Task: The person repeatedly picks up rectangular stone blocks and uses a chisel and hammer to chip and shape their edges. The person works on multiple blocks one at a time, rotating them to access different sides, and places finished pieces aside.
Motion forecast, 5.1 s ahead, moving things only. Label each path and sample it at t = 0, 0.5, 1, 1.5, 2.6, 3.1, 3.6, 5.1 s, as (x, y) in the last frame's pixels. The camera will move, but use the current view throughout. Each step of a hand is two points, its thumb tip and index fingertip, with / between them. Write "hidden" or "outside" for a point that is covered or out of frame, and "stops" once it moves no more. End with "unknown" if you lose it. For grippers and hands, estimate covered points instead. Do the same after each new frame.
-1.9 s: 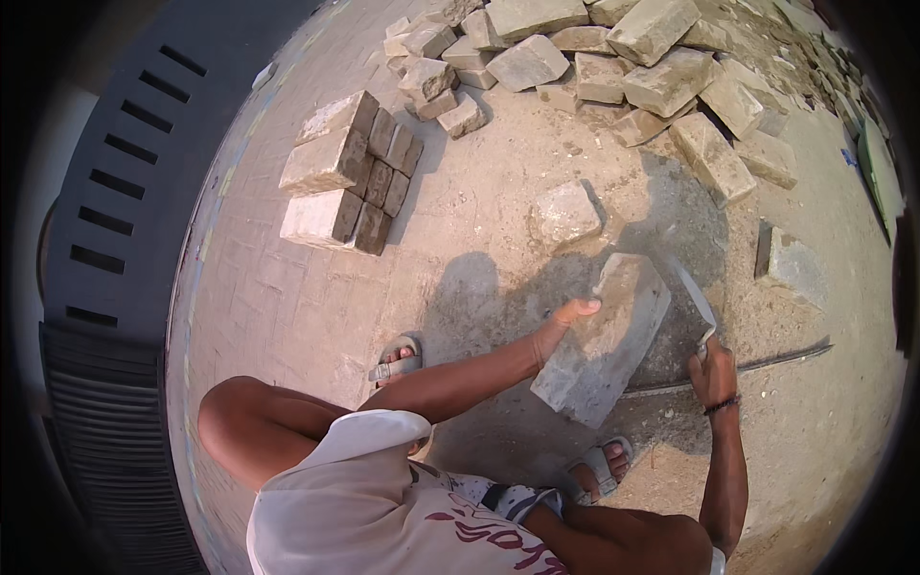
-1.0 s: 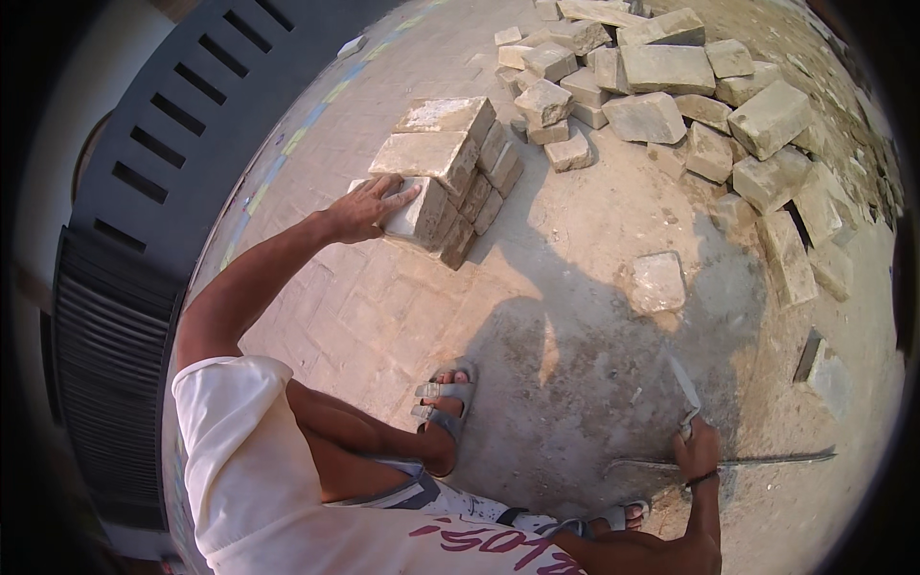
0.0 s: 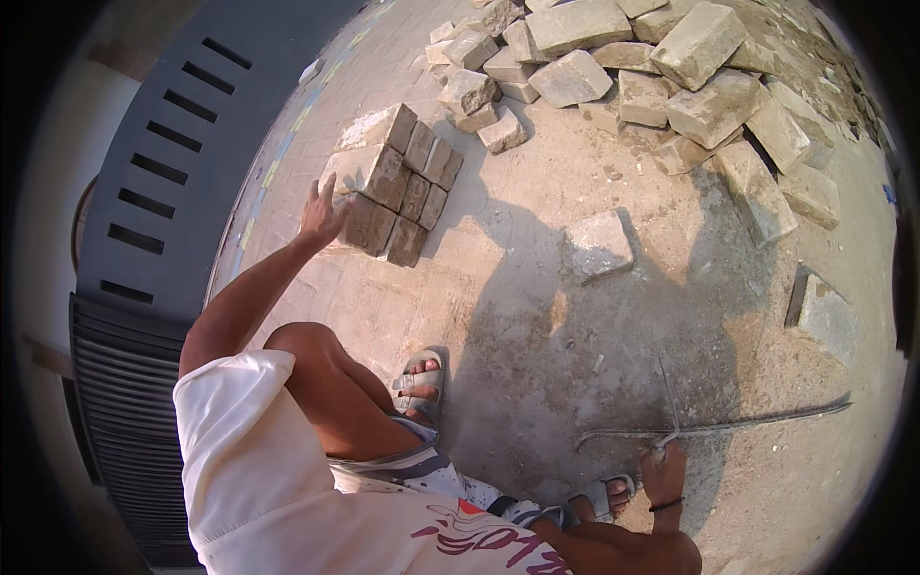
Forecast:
rectangular grey-faced stone block: (822, 313) (822, 313) (822, 313) (822, 313) (668, 324) (664, 332) (664, 332) (646, 326)
metal trowel with wooden handle: (668, 397) (630, 383) (638, 402) (703, 476) (738, 347) (614, 358) (676, 317) (769, 371)
left hand: (355, 203)/(333, 173) (357, 234)/(334, 219) (374, 191)/(362, 160) (754, 319)/(800, 258) (594, 354)/(625, 271) (565, 345)/(551, 309) (563, 333)/(555, 299) (604, 283)/(608, 295)
right hand: (645, 455)/(655, 443) (615, 430)/(627, 415) (625, 462)/(639, 445) (684, 485)/(690, 482) (687, 432)/(708, 409) (630, 430)/(642, 409) (681, 396)/(687, 386) (702, 433)/(726, 424)

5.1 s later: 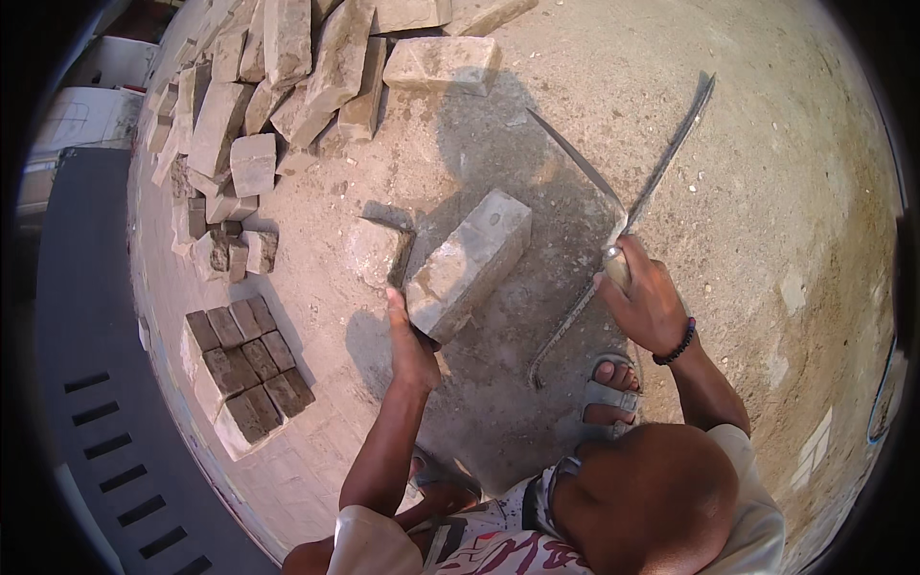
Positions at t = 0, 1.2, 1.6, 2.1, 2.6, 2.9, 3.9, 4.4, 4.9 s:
rectangular grey-faced stone block: (469, 264) (499, 258) (501, 241) (473, 229) (464, 234) (460, 242) (464, 241) (468, 237) (464, 243)
metal trowel with wooden handle: (585, 168) (584, 178) (581, 205) (550, 171) (531, 208) (506, 239) (507, 147) (516, 187) (463, 203)
left hand: (388, 290)/(419, 282) (456, 295)/(469, 288) (488, 218)/(467, 197) (409, 197)/(416, 196) (391, 219)/(400, 205) (384, 232)/(392, 216) (378, 223)/(407, 218) (381, 228)/(411, 224) (380, 227)/(409, 227)
right hand: (594, 283)/(607, 248) (623, 255)/(626, 226) (581, 318)/(588, 287) (566, 290)/(569, 257) (560, 286)/(560, 275) (544, 309)/(547, 286) (554, 282)/(557, 240) (558, 250)/(560, 225) (531, 285)/(528, 249)

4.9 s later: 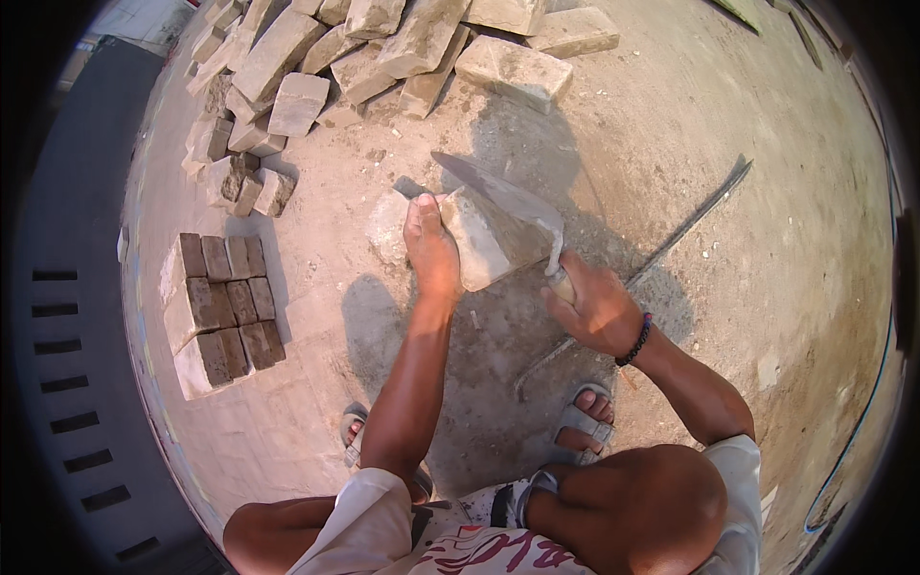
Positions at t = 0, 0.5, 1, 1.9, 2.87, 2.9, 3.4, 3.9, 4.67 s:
metal trowel with wooden handle: (510, 197) (574, 202) (565, 216) (559, 218) (572, 169) (583, 152) (557, 160) (557, 204) (593, 149)
left hand: (424, 192)/(449, 202) (427, 186)/(433, 213) (446, 182)/(452, 208) (434, 191)/(439, 219) (415, 201)/(421, 228) (410, 204)/(416, 231) (420, 193)/(425, 222) (441, 177)/(444, 205) (419, 195)/(424, 223)
right hand: (552, 294)/(556, 260) (580, 281)/(591, 260) (575, 293)/(587, 276) (565, 291)/(577, 273) (574, 263)/(582, 251) (571, 257)/(578, 245) (568, 251)/(581, 233) (554, 275)/(567, 262) (566, 264)/(570, 246)

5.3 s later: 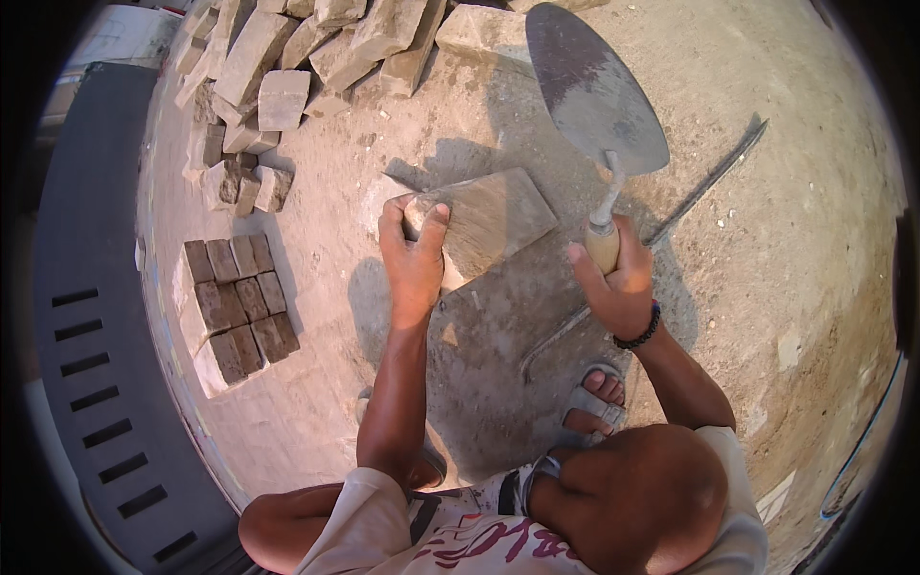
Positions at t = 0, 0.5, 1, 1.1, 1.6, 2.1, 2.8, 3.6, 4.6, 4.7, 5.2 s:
rectangular grey-faced stone block: (479, 226) (491, 228) (506, 231) (499, 237) (523, 242) (494, 253) (505, 244) (490, 248) (484, 240) stops
metal trowel with wooden handle: (601, 101) (545, 147) (562, 168) (562, 138) (559, 183) (641, 146) (565, 167) (555, 168) (514, 169) (496, 137) (482, 165)
left hand: (442, 209)/(425, 201) (458, 213)/(434, 204) (482, 227)/(449, 210) (478, 238)/(442, 221) (506, 239)/(469, 221) (476, 262)/(442, 246) (473, 249)/(440, 236) (432, 266)/(425, 249) (430, 244)/(420, 228) stops
right hand: (574, 250)/(590, 216) (567, 248)/(583, 232) (575, 258)/(590, 241) (574, 247)/(589, 231) (581, 269)/(598, 252) (563, 281)/(574, 262) (573, 279)/(586, 257) (576, 279)/(592, 260) (557, 261)/(567, 237) (553, 251)/(567, 228) (542, 248)/(553, 231)

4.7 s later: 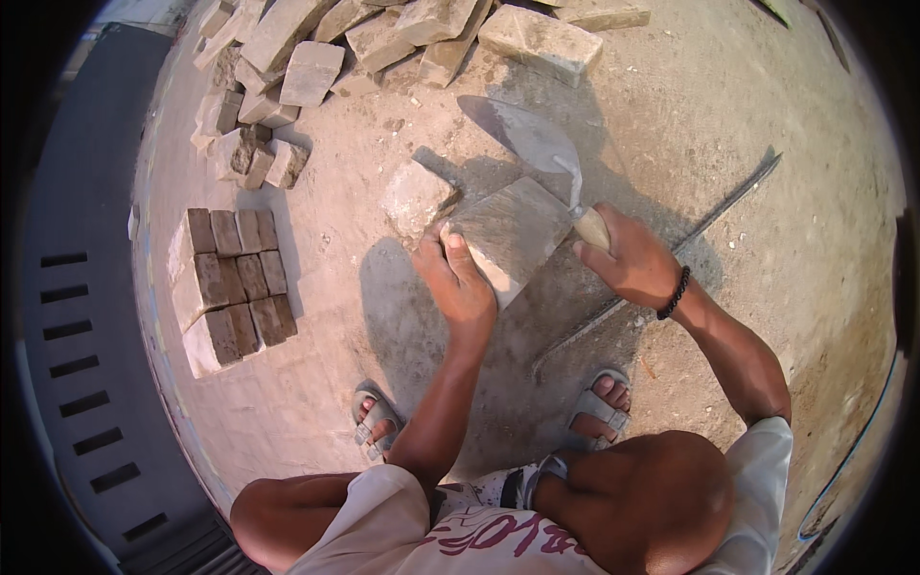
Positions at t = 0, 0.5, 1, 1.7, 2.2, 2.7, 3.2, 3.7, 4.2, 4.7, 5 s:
metal trowel with wooden handle: (532, 138) (516, 163) (539, 184) (519, 127) (498, 194) (499, 218) (523, 243) (523, 169) (504, 223) (519, 216) (573, 191)
left hand: (455, 236)/(442, 220) (453, 235)/(445, 222) (452, 243)/(443, 227) (442, 251)/(432, 237) (441, 255)/(433, 240) (444, 256)/(437, 243) (446, 257)/(438, 243) (431, 265)/(425, 254) (437, 262)/(431, 251) (434, 266)/(432, 255) (440, 258)/(440, 245)
right hand: (580, 255)/(591, 234) (569, 250)/(578, 236) (575, 273)/(587, 250) (570, 278)/(575, 245) (559, 289)/(565, 256) (561, 306)/(570, 277) (572, 358)/(579, 325) (575, 323)/(590, 272) (565, 326)/(575, 294) (568, 311)/(583, 286) (604, 276)/(620, 257)

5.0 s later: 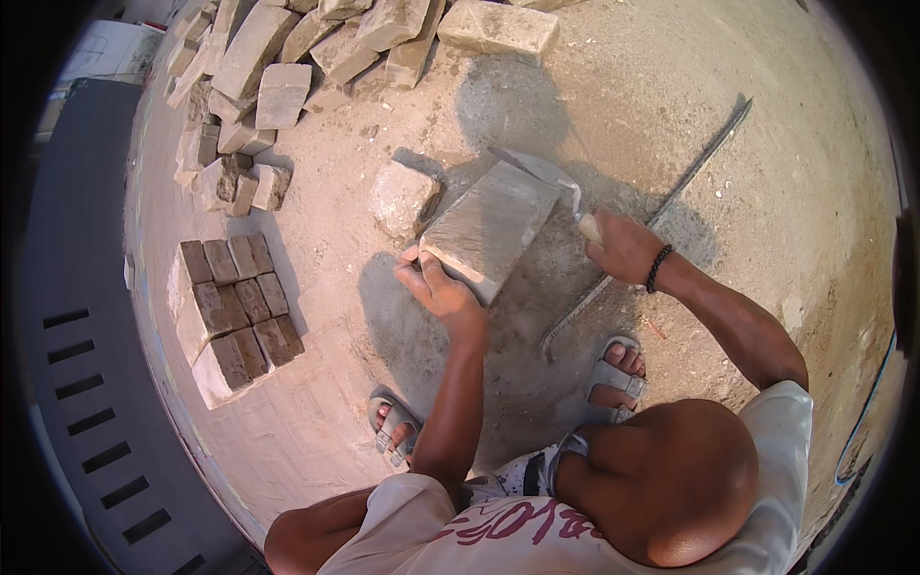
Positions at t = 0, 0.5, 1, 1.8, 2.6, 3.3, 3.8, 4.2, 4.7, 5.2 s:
rectangular grey-faced stone block: (490, 230) (475, 225) (481, 216) (491, 186) (440, 205) (440, 231) (441, 243) (411, 314) (436, 318) (294, 436)
metal trowel with wooden handle: (540, 170) (546, 194) (522, 193) (567, 144) (534, 123) (510, 162) (451, 334) (583, 158) (546, 183) (541, 185)
left hand: (423, 255)/(422, 244) (409, 241)/(406, 227) (437, 226)/(407, 209) (484, 207)/(444, 150) (432, 229)/(371, 198) (416, 266)/(381, 262) (387, 299)/(418, 290) (355, 360)/(394, 334) (353, 355)/(368, 325) (282, 443)/(258, 428)
right hand: (586, 246)/(599, 225) (588, 302)/(597, 275) (588, 281)/(595, 258) (577, 240)/(582, 222) (548, 238)/(557, 212) (534, 240)/(543, 220) (535, 354)/(528, 325) (605, 282)/(603, 253) (578, 276)/(577, 250) (598, 269)/(594, 238)

